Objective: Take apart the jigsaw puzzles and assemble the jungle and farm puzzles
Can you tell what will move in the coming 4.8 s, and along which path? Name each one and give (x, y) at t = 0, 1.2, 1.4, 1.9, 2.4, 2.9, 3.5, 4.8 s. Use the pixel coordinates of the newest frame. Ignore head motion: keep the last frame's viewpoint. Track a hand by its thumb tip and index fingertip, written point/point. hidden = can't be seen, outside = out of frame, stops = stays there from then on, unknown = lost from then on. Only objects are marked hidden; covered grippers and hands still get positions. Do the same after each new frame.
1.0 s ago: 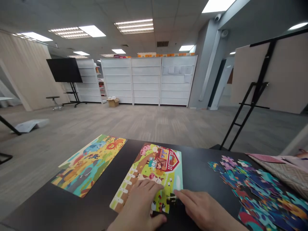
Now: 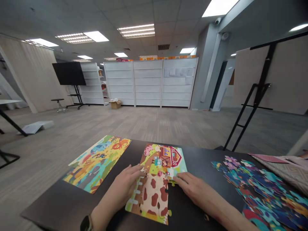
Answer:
farm jigsaw puzzle: (157, 178) (165, 174) stops
left hand: (132, 180)/(145, 177) (158, 206)/(160, 214) (159, 205)/(163, 209) (148, 194)/(155, 198) (155, 195)/(155, 199) (153, 187)/(156, 181) (126, 187)/(130, 184) (134, 196)/(139, 186)

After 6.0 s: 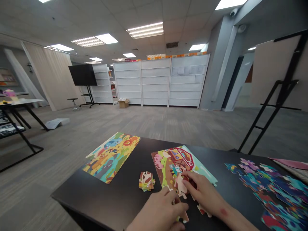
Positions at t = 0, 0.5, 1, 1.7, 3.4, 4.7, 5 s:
farm jigsaw puzzle: (177, 173) (179, 172) (181, 170) (180, 168) (177, 169) (187, 183) (192, 182)
left hand: (184, 230)/(188, 215) (177, 222)/(188, 214) (162, 180)/(167, 178) (146, 171)/(150, 167) (143, 192)/(146, 181) (178, 200)/(178, 179) (174, 177)/(167, 160)
right hand: (184, 179)/(180, 178) (185, 180)/(180, 177) (185, 179)/(181, 178) (187, 191)/(179, 175) (175, 212)/(161, 200) (194, 190)/(184, 181) (195, 201)/(184, 180)

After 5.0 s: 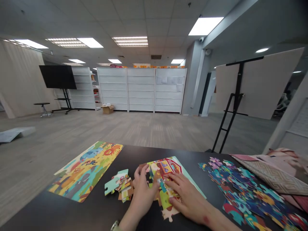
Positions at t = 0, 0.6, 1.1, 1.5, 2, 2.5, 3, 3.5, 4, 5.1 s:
farm jigsaw puzzle: (168, 184) (167, 186) (166, 188) (173, 196) (172, 197) (172, 193) (173, 192) (173, 193) (175, 201) (175, 197)
left hand: (154, 182)/(148, 166) (144, 178)/(153, 171) (150, 178)/(150, 165) (150, 181)/(155, 165) (144, 163)/(142, 157) (139, 156)/(138, 151) (160, 178)/(160, 170) (143, 162)/(146, 163) (178, 192)/(169, 160) (151, 161)/(147, 155)
right hand: (172, 201)/(163, 183) (169, 201)/(163, 184) (170, 206)/(166, 192) (167, 171)/(164, 162) (168, 163)/(174, 167) (169, 164)/(171, 164) (177, 159)/(174, 154) (178, 158)/(174, 154) (168, 162)/(167, 165) (170, 182)/(166, 169)

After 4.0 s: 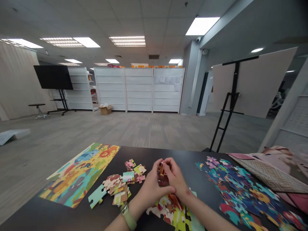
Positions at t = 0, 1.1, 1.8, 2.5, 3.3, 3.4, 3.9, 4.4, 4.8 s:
farm jigsaw puzzle: (171, 204) (170, 199) (171, 199) (168, 200) (172, 199) (172, 198) (169, 198) (168, 198) (165, 196)
left hand: (174, 193)/(165, 161) (147, 162)/(144, 156) (160, 210)/(157, 178) (155, 188)/(158, 178) (161, 195)/(158, 169) (168, 196)/(163, 170) (145, 179)/(149, 169) (160, 183)/(161, 173) (161, 185)/(164, 170)
right hand: (165, 163)/(164, 166) (166, 184)/(162, 170) (177, 180)/(175, 174) (175, 201)/(170, 187) (172, 175)/(170, 170) (172, 175)/(171, 171) (183, 201)/(175, 187) (192, 216)/(184, 196) (182, 179)/(175, 171)

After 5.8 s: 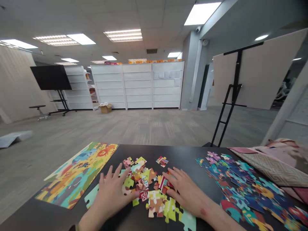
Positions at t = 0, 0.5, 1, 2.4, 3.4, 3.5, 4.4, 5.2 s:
farm jigsaw puzzle: (150, 189) (150, 182) (144, 180) (145, 188) (148, 191) (145, 193) (146, 191) (159, 194)
left hand: (137, 191)/(130, 168) (146, 198)/(143, 170) (140, 203)/(134, 172) outside/(142, 178) outside/(147, 179) outside/(146, 178) outside/(145, 170) (148, 226)/(156, 191)
right hand: (166, 190)/(163, 175) (163, 203)/(159, 178) (157, 207)/(150, 177) (143, 179)/(140, 165) (137, 165)/(136, 159) (135, 169)/(133, 168) (143, 204)/(141, 171) (146, 167)/(145, 161)

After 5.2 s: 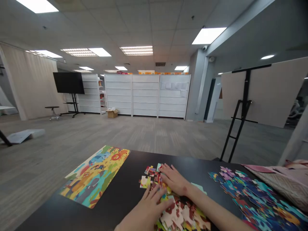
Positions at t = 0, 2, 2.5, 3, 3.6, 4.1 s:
farm jigsaw puzzle: (176, 205) (164, 199) (169, 199) (172, 204) (171, 193) (181, 190)
left hand: outside/(174, 202) (151, 199)/(148, 183) (152, 195)/(150, 182) outside/(155, 186) (166, 186)/(158, 169) (159, 174)/(157, 160)

